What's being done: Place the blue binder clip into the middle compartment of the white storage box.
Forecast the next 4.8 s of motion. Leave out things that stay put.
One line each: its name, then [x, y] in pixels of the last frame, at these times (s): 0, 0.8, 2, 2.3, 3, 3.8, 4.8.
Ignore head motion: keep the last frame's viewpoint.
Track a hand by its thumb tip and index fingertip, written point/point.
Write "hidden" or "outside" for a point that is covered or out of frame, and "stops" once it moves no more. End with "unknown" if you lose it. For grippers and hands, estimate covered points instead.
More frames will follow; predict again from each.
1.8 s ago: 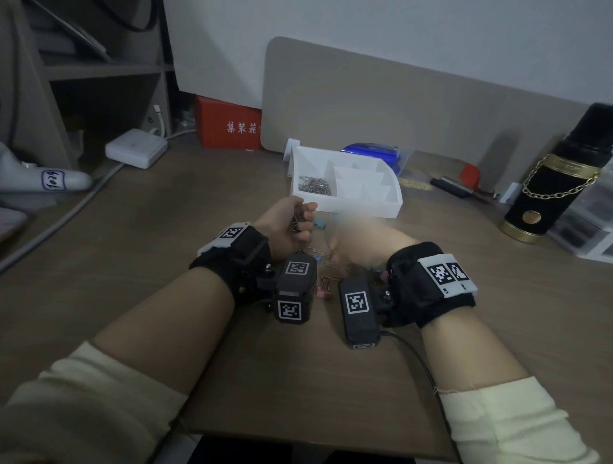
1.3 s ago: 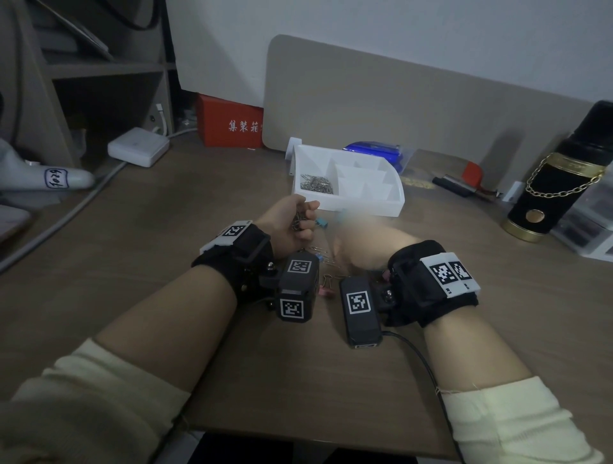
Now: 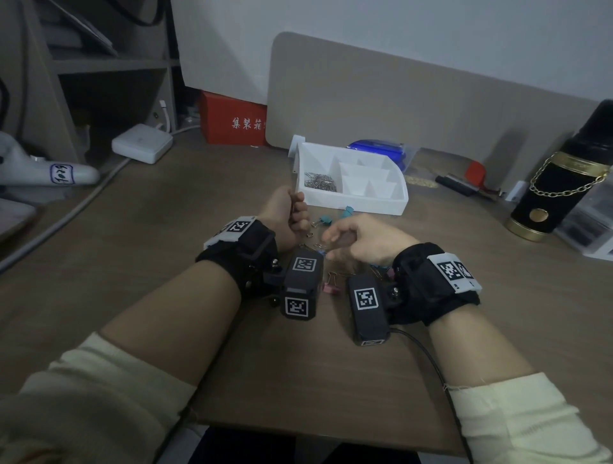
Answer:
bunch of silver paper clips: [293, 206] [292, 205] [320, 216] [323, 221] hidden hidden [317, 223]
left hand: [295, 195]/[300, 197] [294, 198]/[301, 196] [331, 194]/[337, 216] [341, 210]/[338, 216] [329, 195]/[331, 204] [337, 207]/[343, 211] [337, 213]/[344, 212]
right hand: [324, 257]/[321, 243] [323, 253]/[323, 248] [343, 198]/[343, 200] [326, 209]/[326, 212] [368, 230]/[360, 233] [361, 254]/[351, 255] [351, 248]/[363, 253]

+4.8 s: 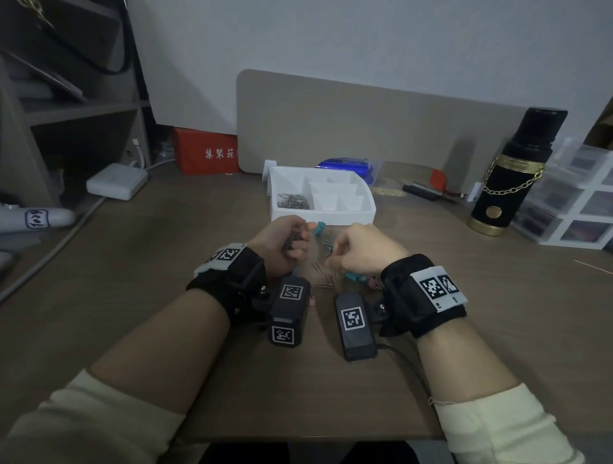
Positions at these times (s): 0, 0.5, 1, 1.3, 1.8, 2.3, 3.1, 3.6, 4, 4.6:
bunch of silver paper clips: [290, 240] [291, 240] [291, 238] [291, 238] [304, 244] [296, 238] [284, 229] [296, 232] [309, 243] hidden
silver paper clip: hidden hidden hidden hidden hidden [304, 268] [309, 267] [327, 215] [309, 226] hidden
left hand: [309, 229]/[314, 228] [310, 230]/[314, 228] [307, 226]/[311, 225] [307, 227]/[312, 226] [315, 225]/[321, 233] [285, 214]/[288, 219] [288, 212]/[295, 221] [303, 216]/[313, 227] [318, 228]/[326, 234] [292, 212]/[289, 222]
right hand: [324, 260]/[336, 263] [323, 276]/[331, 273] [322, 271]/[325, 276] [321, 274]/[328, 278] [314, 220]/[315, 228] [303, 234]/[307, 235] [315, 263]/[313, 271] [334, 217]/[331, 222] [315, 226]/[315, 228] [316, 286]/[317, 274]

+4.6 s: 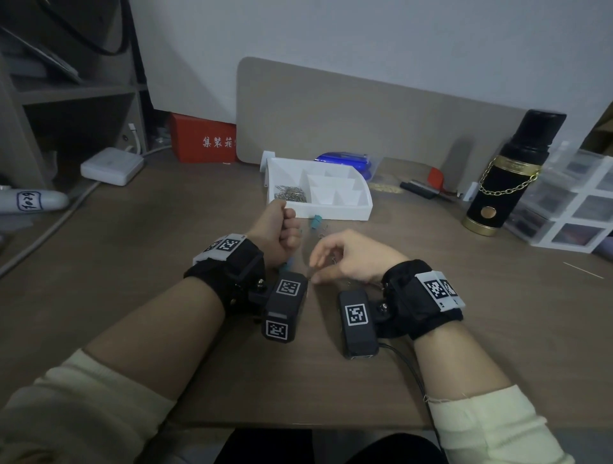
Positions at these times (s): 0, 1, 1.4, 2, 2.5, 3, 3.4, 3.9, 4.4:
bunch of silver paper clips: hidden [312, 234] [310, 233] [307, 232] [309, 235] [304, 231] [300, 224] stops
left hand: [288, 204]/[285, 214] [322, 223]/[325, 228] [304, 207]/[305, 220] [312, 207]/[319, 228] [320, 218]/[323, 230] [309, 214]/[310, 224] [300, 206]/[304, 218] [304, 210]/[307, 221] [304, 211]/[307, 221]
right hand: [310, 279]/[311, 266] [329, 217]/[323, 215] [330, 268]/[347, 274] [329, 256]/[336, 263] [338, 215]/[330, 215] [330, 250]/[327, 250] [333, 239]/[328, 238] [333, 249]/[331, 246] [335, 261]/[334, 264]

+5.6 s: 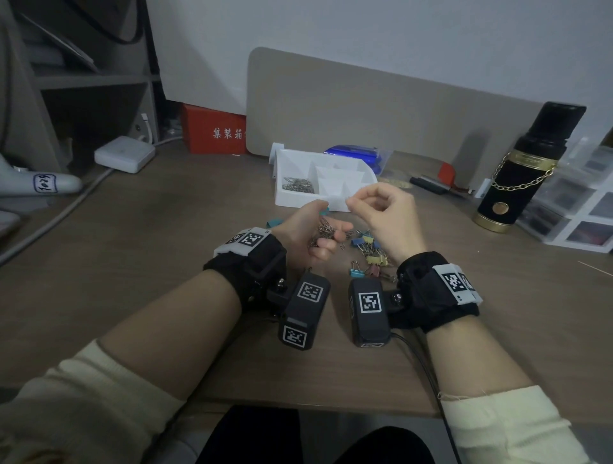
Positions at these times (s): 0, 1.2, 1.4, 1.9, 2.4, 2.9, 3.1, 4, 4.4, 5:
bunch of silver paper clips: [324, 230] [309, 222] [314, 223] [312, 221] hidden hidden hidden hidden [309, 224] hidden
silver paper clip: hidden hidden hidden hidden hidden [346, 239] [349, 224] hidden hidden hidden
pink binder clip: hidden hidden [340, 233] [340, 233] [341, 230] [338, 240] [338, 240] [338, 240] [330, 244] [325, 251]
left hand: [328, 205]/[347, 230] [312, 207]/[323, 215] [314, 204]/[331, 218] [320, 204]/[325, 214] [300, 191]/[296, 202] [298, 193]/[298, 205] [298, 193]/[303, 207] [325, 213]/[322, 214] [321, 214]/[323, 214] [316, 205]/[312, 212]
right hand: [349, 200]/[354, 203] [356, 243]/[346, 254] [357, 209]/[353, 214] [358, 197]/[347, 197] [343, 236]/[342, 236] [347, 238]/[351, 243] [357, 222]/[355, 226] [342, 200]/[334, 203] [327, 245]/[335, 244] [358, 240]/[329, 220]

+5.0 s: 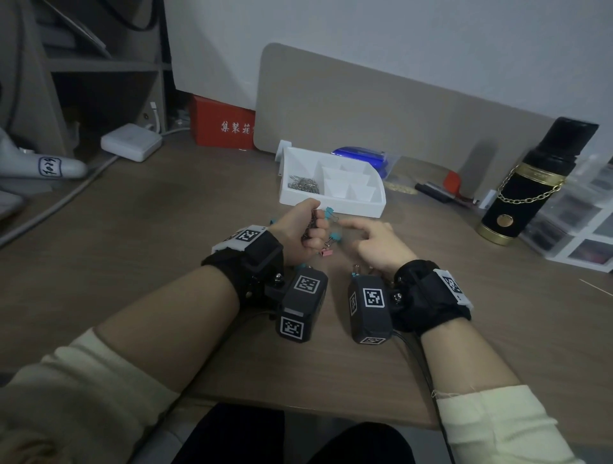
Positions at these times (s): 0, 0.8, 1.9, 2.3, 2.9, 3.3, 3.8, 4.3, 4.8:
teal binder clip: hidden [370, 239] [353, 229] [345, 253] stops
left hand: [321, 206]/[317, 213] [328, 199]/[328, 216] [328, 200]/[329, 216] [328, 201]/[329, 216] [327, 202]/[330, 215] [331, 204]/[343, 221] [347, 219]/[342, 227] [337, 212]/[332, 220] [334, 210]/[332, 221]
right hand: [360, 244]/[332, 222] [375, 252]/[373, 253] [358, 227]/[350, 224] [365, 246]/[363, 244] [365, 248]/[367, 254] [364, 218]/[364, 219] [350, 217]/[346, 215] [352, 259]/[358, 257] [362, 239]/[372, 245]

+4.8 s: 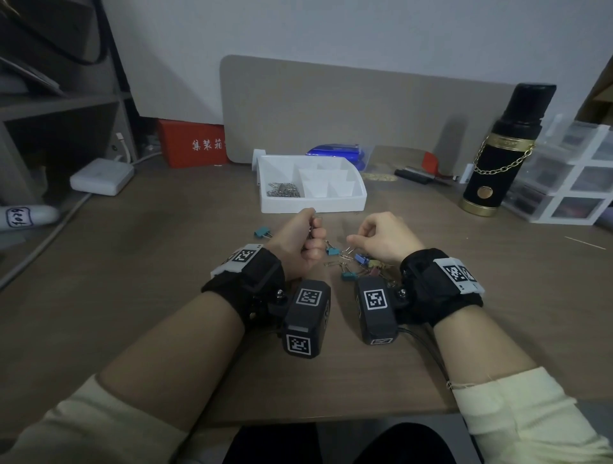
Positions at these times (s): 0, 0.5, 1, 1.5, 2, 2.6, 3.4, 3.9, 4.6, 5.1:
silver paper clip: hidden [332, 263] [332, 263] [332, 263] [331, 262] [330, 261] [324, 262] [321, 263] [331, 207] hidden
left hand: [315, 211]/[314, 223] [315, 211]/[315, 224] [316, 213]/[316, 224] [315, 213]/[316, 224] [315, 215]/[316, 224] [314, 213]/[315, 223] [308, 211]/[312, 222] [307, 212]/[312, 222] [311, 210]/[323, 223] [330, 219]/[328, 224]
right hand: [347, 235]/[358, 240] [339, 240]/[350, 233] [337, 259]/[337, 261] [344, 239]/[341, 246] [348, 264]/[345, 265] [334, 250]/[333, 251] [332, 263]/[323, 266] [330, 265]/[325, 269] [336, 208]/[337, 210] [344, 206]/[338, 218]

